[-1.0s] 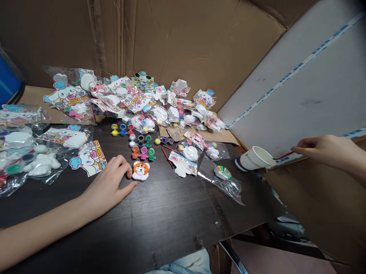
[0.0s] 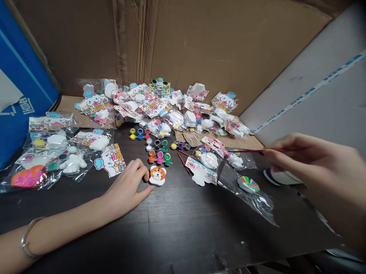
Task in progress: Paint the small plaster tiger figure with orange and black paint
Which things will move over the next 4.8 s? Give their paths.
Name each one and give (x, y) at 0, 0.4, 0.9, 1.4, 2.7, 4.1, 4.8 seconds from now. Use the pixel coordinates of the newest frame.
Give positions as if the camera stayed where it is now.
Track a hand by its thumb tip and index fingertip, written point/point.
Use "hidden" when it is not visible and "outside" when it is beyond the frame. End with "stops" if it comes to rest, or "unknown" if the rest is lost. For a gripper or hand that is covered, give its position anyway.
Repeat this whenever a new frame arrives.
thin red paintbrush: (254, 151) (169, 141) (163, 144) (163, 145) (181, 163) (184, 163) (177, 165)
left hand: (149, 184)/(146, 183) (148, 185)/(147, 183) (148, 186)/(147, 184) (149, 186)/(147, 184) (151, 184)/(156, 170) (150, 184)/(156, 169) (155, 189)/(157, 172)
right hand: (262, 152)/(270, 155) (162, 137)/(171, 142) (159, 141)/(165, 145) (159, 141)/(165, 144) (181, 154)/(191, 164) (181, 160)/(190, 164) (175, 160)/(174, 168)

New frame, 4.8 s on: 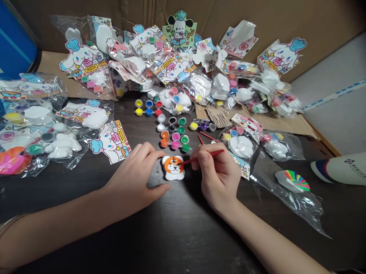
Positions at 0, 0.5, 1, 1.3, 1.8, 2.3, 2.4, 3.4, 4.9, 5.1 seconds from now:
thin red paintbrush: (201, 157) (199, 157) (200, 159) (199, 159) (199, 160) (200, 160) (199, 161) (195, 165) stops
left hand: (165, 180)/(167, 159) (164, 176)/(169, 161) (164, 176)/(168, 160) (164, 176)/(167, 160) (164, 176)/(168, 161) (164, 176)/(166, 164) (164, 176)/(165, 165) (161, 173)/(162, 170) (163, 175)/(161, 172) (163, 175)/(161, 172)
right hand: (201, 150)/(195, 159) (194, 151)/(190, 162) (193, 153)/(191, 163) (191, 155)/(190, 165) (193, 155)/(191, 165) (193, 155)/(190, 166) (191, 156)/(190, 167) (189, 162)/(189, 174) (197, 165)/(186, 172) (195, 164)/(186, 172)

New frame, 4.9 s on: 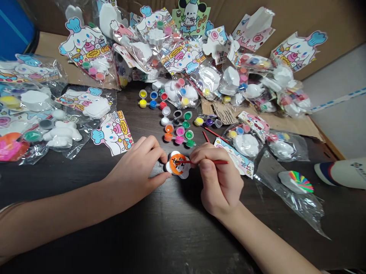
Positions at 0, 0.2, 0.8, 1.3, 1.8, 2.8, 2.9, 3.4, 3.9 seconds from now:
thin red paintbrush: (203, 161) (203, 161) (200, 161) (201, 161) (199, 164) (199, 165) (199, 164) (197, 164) (195, 170)
right hand: (204, 160)/(193, 166) (202, 159)/(192, 167) (197, 158)/(191, 169) (195, 158)/(191, 168) (191, 161)/(187, 170) (192, 163)/(188, 173) (192, 163)/(187, 174) (190, 161)/(187, 173) (189, 169)/(184, 181)

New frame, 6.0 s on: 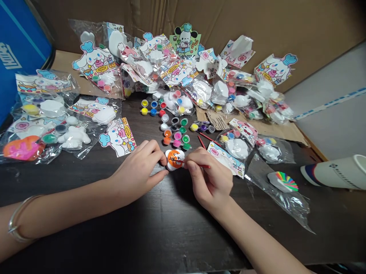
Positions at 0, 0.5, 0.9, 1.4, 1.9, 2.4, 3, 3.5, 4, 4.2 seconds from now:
thin red paintbrush: (192, 164) (191, 166) (189, 163) (195, 125) (186, 129) (204, 139) (192, 154) (194, 156) (196, 154) (193, 156)
right hand: (188, 163)/(184, 171) (188, 164)/(182, 173) (187, 164)/(181, 173) (198, 120)/(192, 127) (181, 127)/(178, 134) (204, 135)/(199, 143) (188, 149)/(185, 160) stops

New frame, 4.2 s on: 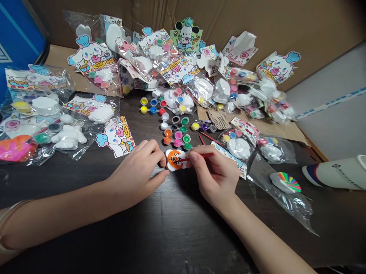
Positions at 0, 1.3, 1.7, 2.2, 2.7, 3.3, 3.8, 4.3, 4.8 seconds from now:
thin red paintbrush: (196, 157) (200, 148) (197, 147) (197, 151) (195, 152) (194, 156) (193, 158) (193, 159) (196, 157)
left hand: (163, 167)/(162, 170) (165, 169)/(162, 176) (165, 164)/(159, 179) (164, 169)/(163, 155) (163, 168)/(165, 151) (163, 166)/(167, 153) (162, 167)/(167, 153) (163, 166)/(168, 154) (163, 167)/(166, 156)
right hand: (192, 151)/(188, 162) (199, 141)/(190, 140) (194, 145)/(184, 143) (194, 145)/(188, 156) (192, 148)/(186, 158) (190, 150)/(186, 162) (188, 153)/(185, 165) (189, 154)/(184, 166) (196, 155)/(186, 162)

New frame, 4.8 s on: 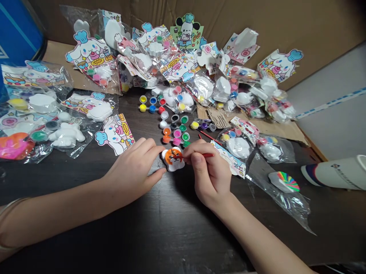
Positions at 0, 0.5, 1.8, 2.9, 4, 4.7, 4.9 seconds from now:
thin red paintbrush: (194, 156) (211, 149) (193, 156) (199, 182) stops
thin red paintbrush: (210, 137) (210, 137) (210, 137) (210, 136) (203, 109) (189, 120) (190, 116)
right hand: (194, 154)/(184, 161) (213, 147)/(198, 148) (194, 153)/(185, 163) (201, 144)/(208, 151) (195, 107)/(193, 112) (180, 117)/(175, 122) (183, 115)/(179, 119)

